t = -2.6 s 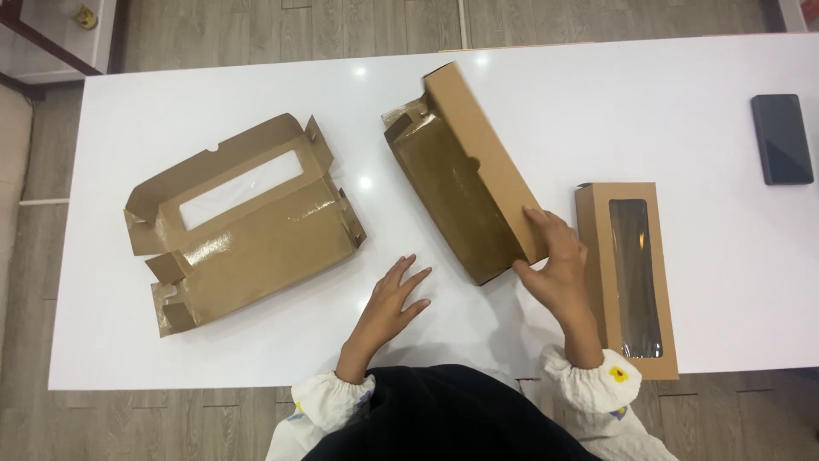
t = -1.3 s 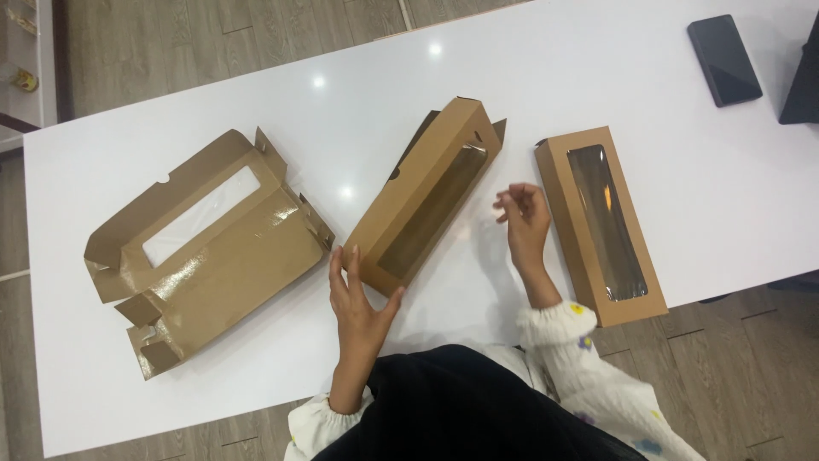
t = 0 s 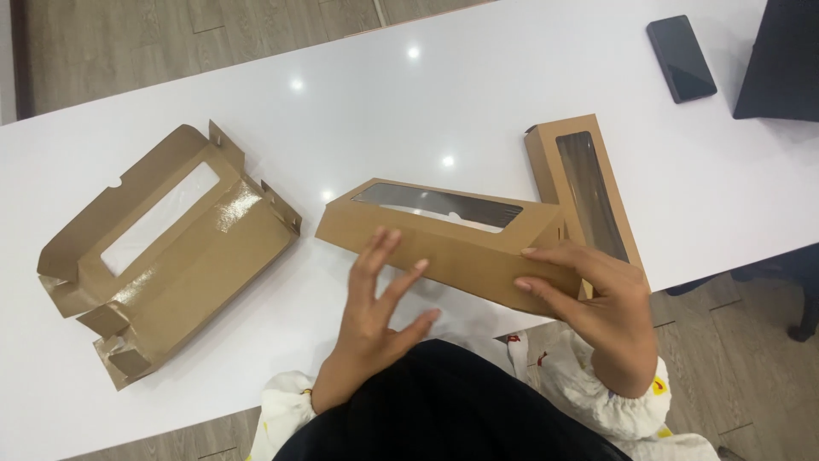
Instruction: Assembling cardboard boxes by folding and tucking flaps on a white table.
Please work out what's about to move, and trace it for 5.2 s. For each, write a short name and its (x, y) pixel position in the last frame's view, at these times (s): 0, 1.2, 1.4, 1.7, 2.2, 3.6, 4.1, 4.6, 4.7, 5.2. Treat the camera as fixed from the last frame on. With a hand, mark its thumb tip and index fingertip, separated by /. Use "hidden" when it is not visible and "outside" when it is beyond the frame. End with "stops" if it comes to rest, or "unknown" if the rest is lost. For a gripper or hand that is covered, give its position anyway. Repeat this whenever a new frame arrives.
cardboard window box with hinged lid and tabbed flaps: (448, 243) (393, 224) (399, 203) (418, 208) (413, 260) (443, 222) (399, 205) (399, 226) (399, 236) (417, 257)
left hand: (440, 309)/(428, 261) (457, 296)/(458, 269) (458, 263)/(447, 254) (434, 245)/(454, 253) (428, 309)/(448, 307) (443, 262)/(430, 248) (416, 237)/(412, 162) (416, 254)/(407, 226) (417, 253)/(408, 233) (463, 297)/(451, 251)
right hand: (517, 283)/(525, 254) (459, 285)/(457, 268) (508, 264)/(529, 249) (520, 284)/(538, 266) (521, 309)/(452, 266) (526, 230)/(529, 219) (465, 191)/(466, 181) (459, 198)/(457, 205) (454, 220)/(451, 224) (479, 256)/(479, 250)

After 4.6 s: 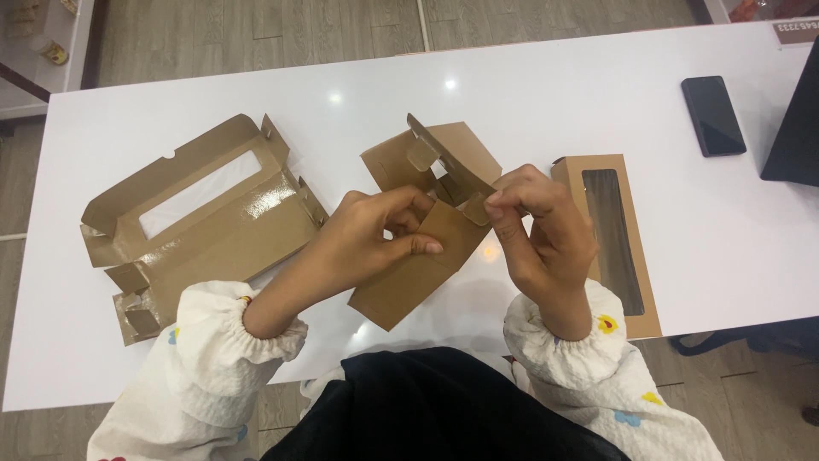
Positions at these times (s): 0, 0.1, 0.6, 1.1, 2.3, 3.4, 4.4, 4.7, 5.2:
cardboard window box with hinged lid and tabbed flaps: (429, 218) (427, 227) (438, 253) (427, 254) (418, 246) (422, 241) (424, 213) (424, 213) (406, 212)
left hand: (439, 248)/(434, 221) (439, 248)/(433, 229) (477, 298)/(470, 255) (460, 283)/(457, 278) (446, 251)/(451, 241) (462, 254)/(464, 252) (490, 233)/(483, 245) (498, 228)/(488, 237) (471, 218)/(456, 246)
right hand: (489, 197)/(487, 201) (481, 216)/(479, 219) (499, 257)/(500, 252) (495, 265)/(496, 263) (465, 260)/(467, 258) (474, 251)/(483, 260) (496, 240)/(503, 244) (501, 234)/(503, 240) (483, 239)/(487, 241)

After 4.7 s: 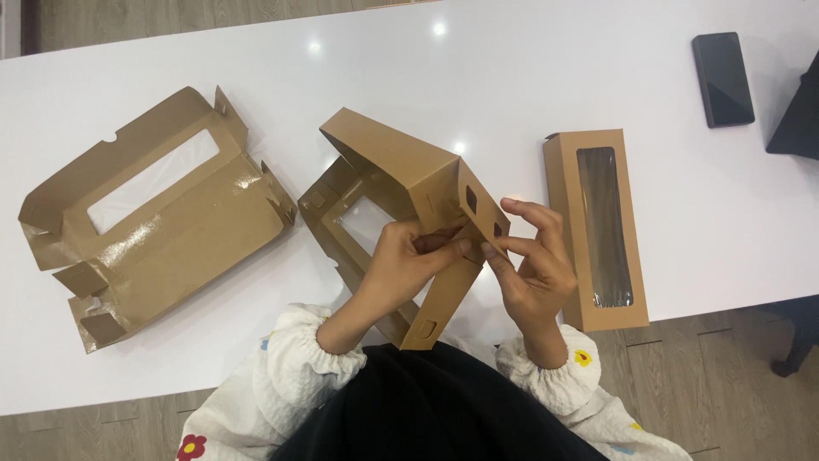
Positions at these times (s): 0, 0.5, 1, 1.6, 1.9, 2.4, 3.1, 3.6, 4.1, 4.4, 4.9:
cardboard window box with hinged lid and tabbed flaps: (397, 220) (378, 217) (378, 219) (374, 214) (376, 215) (370, 210) (369, 210) (364, 206) (362, 205) (360, 208) (360, 216)
left hand: (480, 240)/(469, 248) (450, 224)/(434, 255) (450, 228)/(435, 257) (448, 232)/(435, 258) (449, 231)/(436, 255) (448, 230)/(436, 252) (445, 230)/(434, 252) (444, 228)/(430, 256) (454, 218)/(424, 250) (451, 235)/(428, 245) (435, 254)/(427, 229)
right hand: (484, 241)/(487, 249) (464, 246)/(469, 250) (460, 249)/(462, 254) (454, 250)/(458, 258) (453, 250)/(458, 259) (448, 257)/(458, 252) (460, 251)/(458, 255) (458, 251)/(457, 256) (453, 247)/(456, 247) (448, 250)/(452, 251) (425, 258)/(433, 255)

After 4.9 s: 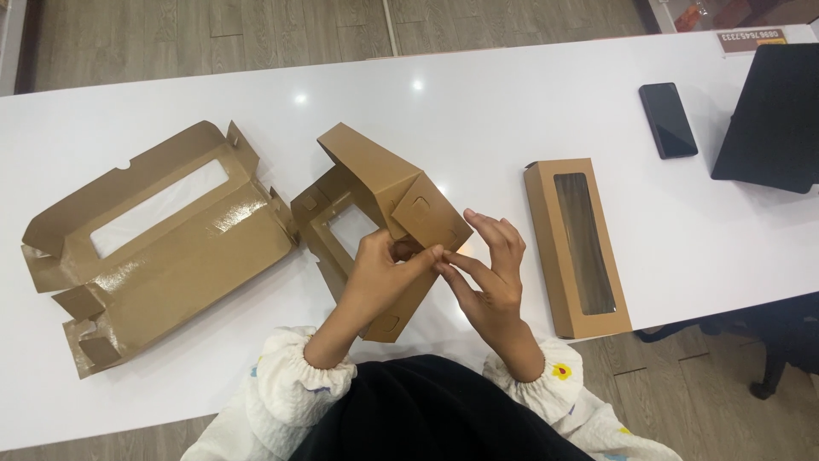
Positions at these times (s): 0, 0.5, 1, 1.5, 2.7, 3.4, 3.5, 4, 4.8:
cardboard window box with hinged lid and tabbed flaps: (376, 224) (372, 225) (375, 207) (373, 202) (336, 192) (337, 150) (337, 163) (379, 195) (412, 208)
left hand: (445, 255)/(435, 236) (436, 244)/(434, 243) (430, 254)/(419, 228) (437, 252)/(412, 227) (361, 230)/(353, 193) (352, 248)/(358, 217) (355, 240)/(358, 205) (433, 252)/(428, 220) (446, 270)/(453, 237)
right hand: (435, 261)/(443, 258) (435, 262)/(458, 217) (424, 266)/(446, 227) (421, 265)/(440, 231) (361, 299)/(373, 271) (362, 298)/(371, 267) (361, 299)/(369, 269) (440, 271)/(450, 242) (452, 267)/(489, 255)

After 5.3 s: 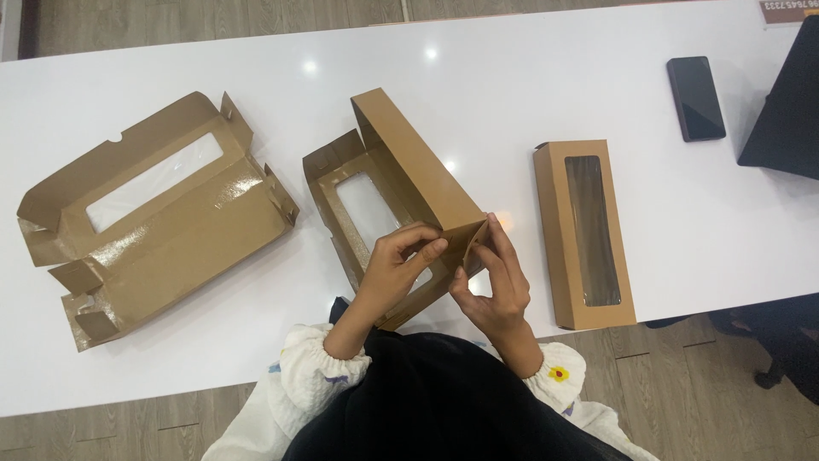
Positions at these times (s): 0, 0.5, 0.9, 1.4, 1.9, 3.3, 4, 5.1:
left hand: (444, 241)/(449, 243) (457, 256)/(456, 246) (458, 252)/(457, 246) (460, 254)/(459, 252) (466, 255)/(461, 257) (447, 250)/(451, 247) (448, 247)/(448, 253) (444, 247)/(443, 234)
right hand: (455, 265)/(470, 249) (466, 259)/(470, 254) (472, 249)/(474, 254) (471, 244)/(474, 251) (471, 246)/(473, 253) (459, 245)/(463, 246) (458, 242)/(460, 241) (450, 250)/(455, 236)

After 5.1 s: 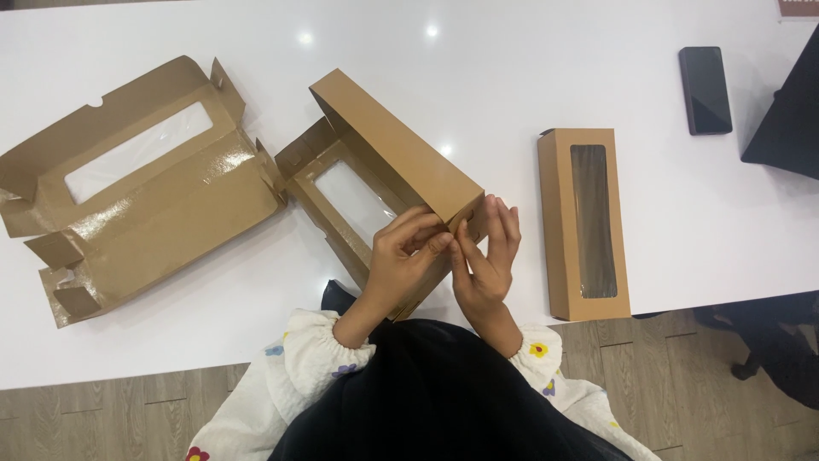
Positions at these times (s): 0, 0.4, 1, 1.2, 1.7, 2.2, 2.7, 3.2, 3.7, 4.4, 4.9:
cardboard window box with hinged lid and tabbed flaps: (380, 183) (371, 163) (381, 130) (381, 133) (374, 122) (373, 130) (376, 142) (411, 152) stops
left hand: (445, 234)/(445, 221) (433, 223)/(427, 213) (408, 228)/(400, 232) (401, 234)/(396, 240) (415, 218)/(407, 228) (396, 233)/(389, 242) (389, 241)/(391, 238) (393, 252)/(407, 260) (360, 271)/(379, 262) (336, 247)/(309, 224) (355, 248)/(314, 217)
right hand: (451, 237)/(457, 223) (457, 249)/(456, 217) (680, 109)/(727, 101) (679, 102)/(722, 99) (681, 103)/(725, 93) (690, 76)/(744, 44) (474, 256)/(472, 217) (423, 234)/(459, 191) (411, 242)/(440, 203) (363, 262)/(371, 252) (359, 254)/(364, 259)

